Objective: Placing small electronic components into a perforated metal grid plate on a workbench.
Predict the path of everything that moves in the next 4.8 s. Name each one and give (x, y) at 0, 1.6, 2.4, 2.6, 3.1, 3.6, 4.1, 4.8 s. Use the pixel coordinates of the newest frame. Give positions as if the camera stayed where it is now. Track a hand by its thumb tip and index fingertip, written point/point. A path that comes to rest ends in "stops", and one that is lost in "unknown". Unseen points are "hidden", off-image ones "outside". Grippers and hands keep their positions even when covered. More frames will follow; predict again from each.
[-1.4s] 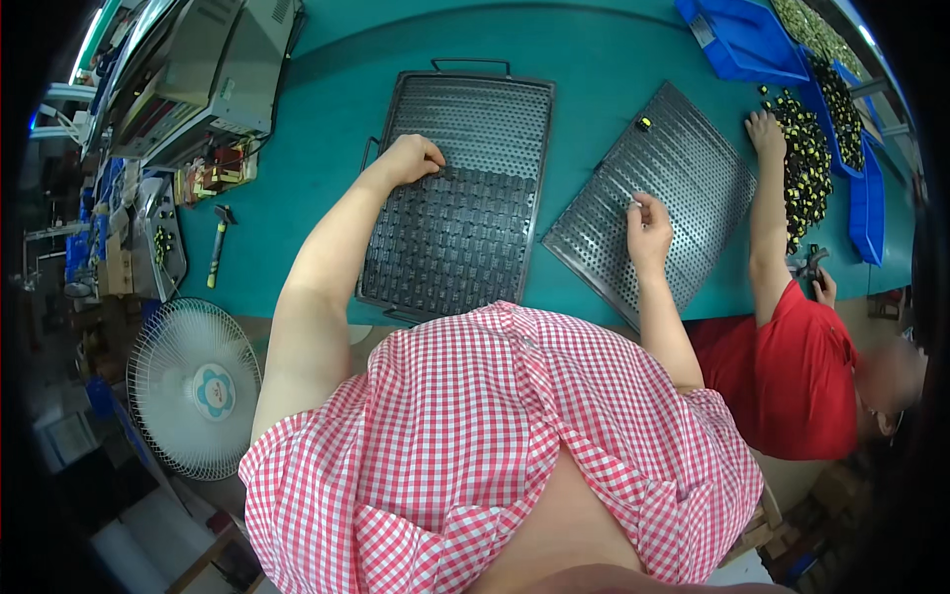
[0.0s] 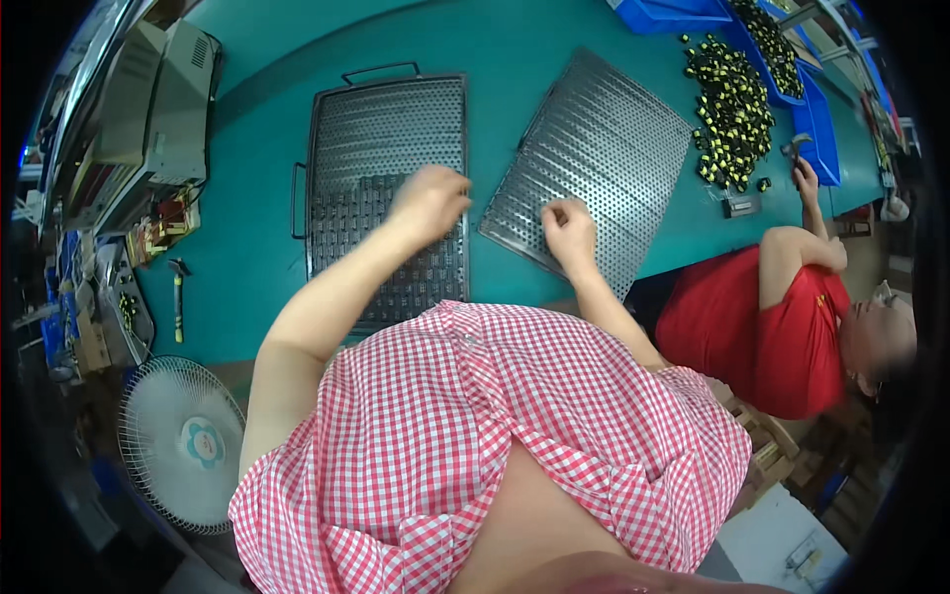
left hand: (464, 204)/(465, 185) (358, 185)/(364, 171) (358, 181)/(363, 167) (367, 177)/(368, 164) (372, 182)/(370, 174) (368, 176)/(366, 166) (366, 178)/(369, 166) (356, 183)/(359, 172)

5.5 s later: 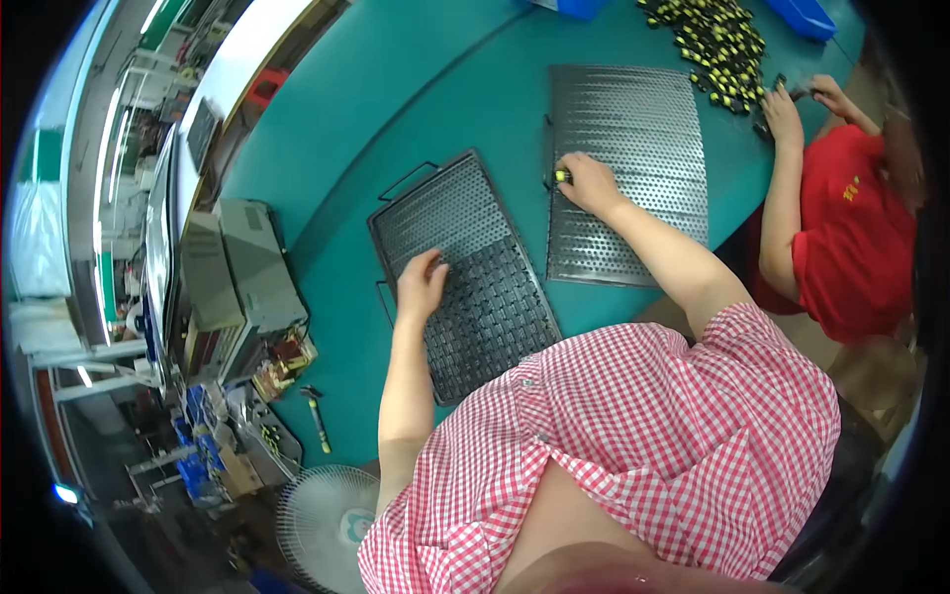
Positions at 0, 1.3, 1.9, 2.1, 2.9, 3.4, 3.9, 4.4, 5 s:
small black and yellow component: (561, 177) (403, 268) (422, 279) hidden hidden hidden hidden hidden hidden
small black and yellow component: hidden hidden hidden hidden hidden (628, 152) (631, 155) (586, 218) (572, 251)
left hand: (442, 269)/(435, 252) (412, 271)/(406, 259) (427, 282)/(426, 271) (425, 279)/(424, 266) (431, 275)/(427, 267) (423, 281)/(423, 266) (415, 284)/(417, 268) (516, 265)/(508, 242) (560, 261)/(562, 242)
right hand: (564, 186)/(564, 171) (617, 249)/(612, 214) stops

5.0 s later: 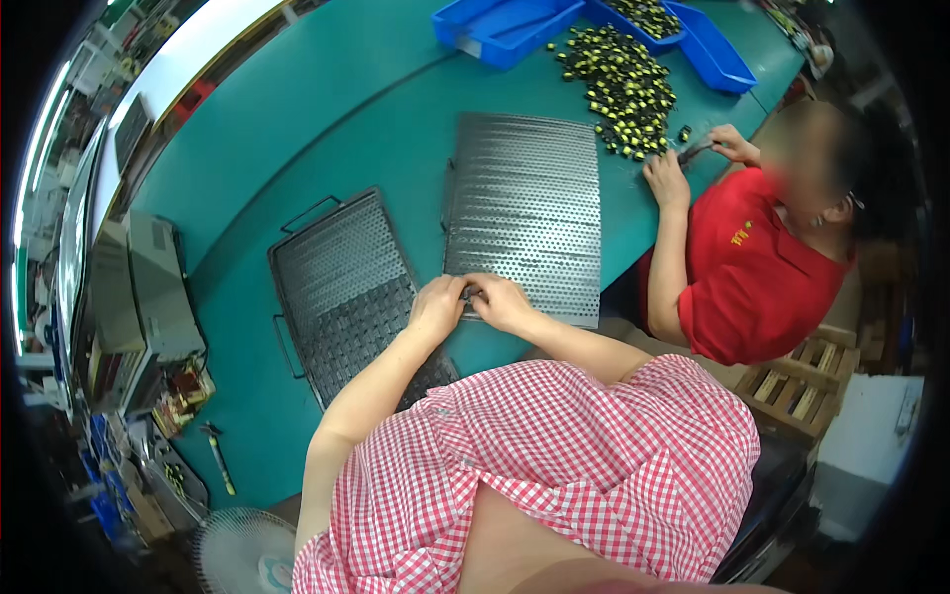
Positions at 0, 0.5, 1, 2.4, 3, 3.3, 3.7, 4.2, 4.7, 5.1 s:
small black and yellow component: (471, 293) (296, 311) (312, 314) hidden hidden hidden hidden hidden hidden hidden
small black and yellow component: hidden hidden (451, 234) (451, 234) (451, 234) (451, 234) (451, 234) (415, 280) (331, 342) (282, 327)
left hand: (459, 302)/(461, 284) (306, 315)/(299, 301) (314, 324)/(311, 307) (310, 322)/(314, 308) (310, 322)/(310, 309) (312, 320)/(313, 308) (306, 329)/(307, 317) (416, 306)/(405, 281) (382, 316)/(374, 300) (298, 319)/(298, 306)
right hand: (475, 297)/(467, 279) (488, 282)/(485, 273) (488, 280)/(485, 272) (487, 277)/(485, 268) (514, 232)/(516, 222) (523, 222)/(525, 212) (512, 211)/(517, 184) (464, 255)/(460, 231) (432, 308)/(423, 273) (463, 292)/(461, 278)

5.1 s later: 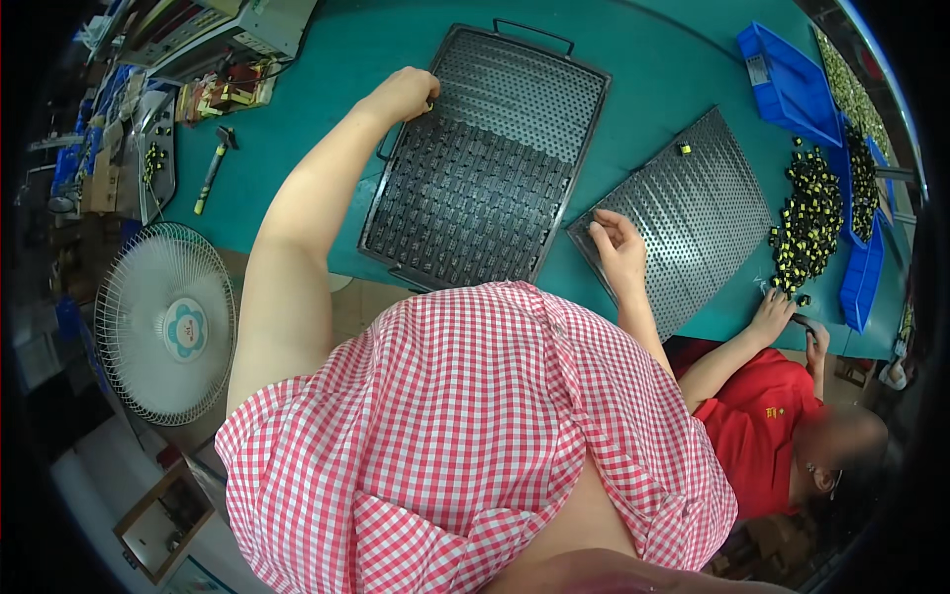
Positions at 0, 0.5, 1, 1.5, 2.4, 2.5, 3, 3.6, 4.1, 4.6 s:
left hand: (423, 104)/(434, 94) (416, 108)/(432, 105) (416, 110)/(432, 101) (414, 107)/(431, 102) (483, 169)/(487, 121) (483, 178)/(487, 130) (494, 195)/(497, 141) (501, 224)/(510, 168) (484, 227)/(496, 174) (489, 227)/(501, 169)
right hand: (593, 227)/(599, 214) (594, 235)/(599, 222) (596, 236)/(600, 223) (593, 235)/(598, 223) (599, 242)/(607, 230) (599, 244)/(606, 233) (599, 247)/(606, 236) (591, 256)/(597, 244) (586, 256)/(594, 246) (582, 260)/(589, 251)

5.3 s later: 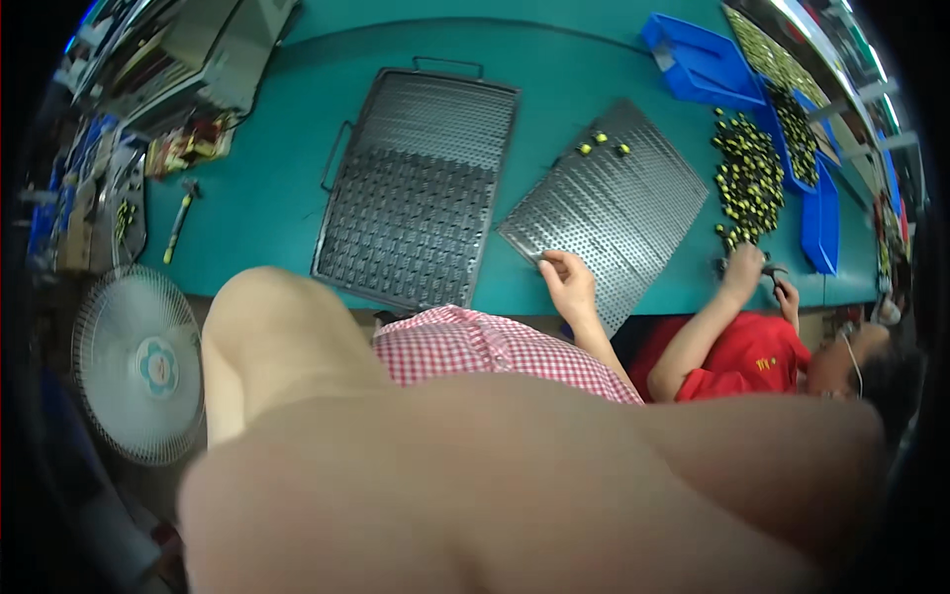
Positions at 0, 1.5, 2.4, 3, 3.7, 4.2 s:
small black and yellow component: (600, 138) (600, 138) (553, 205) (513, 260) (508, 229) (533, 243)
small black and yellow component: (622, 148) hidden hidden hidden (550, 221) (552, 250)
left hand: (364, 440)/(342, 406) (469, 323)/(506, 162) (488, 223)/(492, 202) (495, 256)/(504, 236) (503, 238)/(512, 216) (517, 252)/(537, 235)
right hand: (543, 264)/(548, 255) (588, 157)/(617, 127) (590, 168)/(594, 161) (511, 245)/(487, 234) (542, 228)/(550, 216) (541, 257)/(551, 241)

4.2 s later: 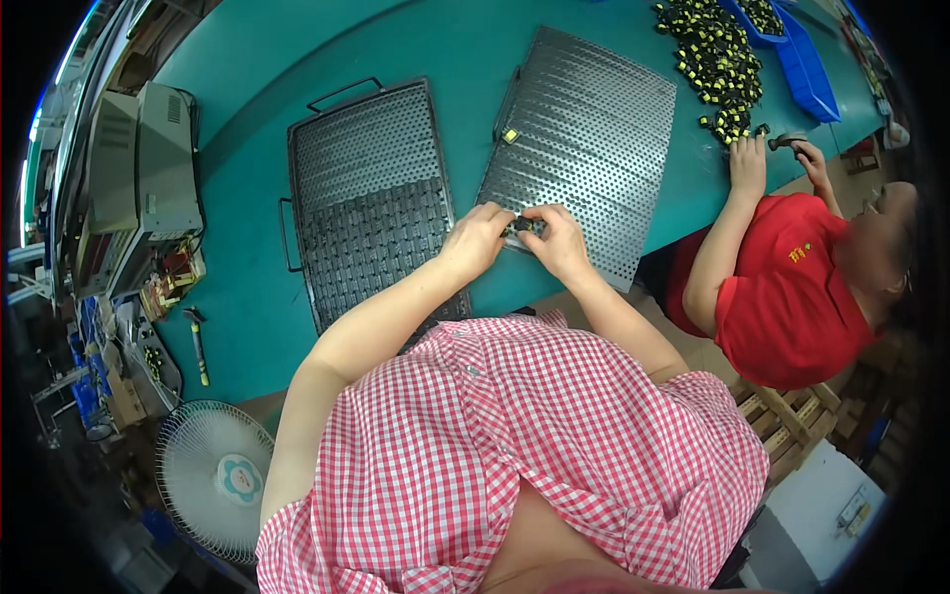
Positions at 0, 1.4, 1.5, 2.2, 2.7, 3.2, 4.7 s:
small black and yellow component: (509, 135) (509, 135) (509, 135) (509, 135) (509, 135) (509, 135) (526, 209)
small black and yellow component: (509, 227) (310, 182) (311, 189) (318, 195) (318, 201) hidden (318, 203)
small black and yellow component: (531, 226) (539, 211) (537, 211) (542, 209) (540, 207) (537, 201) hidden
left hand: (499, 241)/(511, 216) (318, 193)/(316, 172) (314, 200)/(314, 178) (310, 202)/(319, 185) (314, 204)/(320, 192) (328, 194)/(333, 176) (478, 239)/(481, 217)
right hand: (525, 235)/(529, 214) (536, 216)/(534, 197) (536, 216)/(534, 197) (538, 214)/(537, 194) (538, 214)/(536, 194) (531, 208)/(535, 188) (528, 221)/(526, 196)

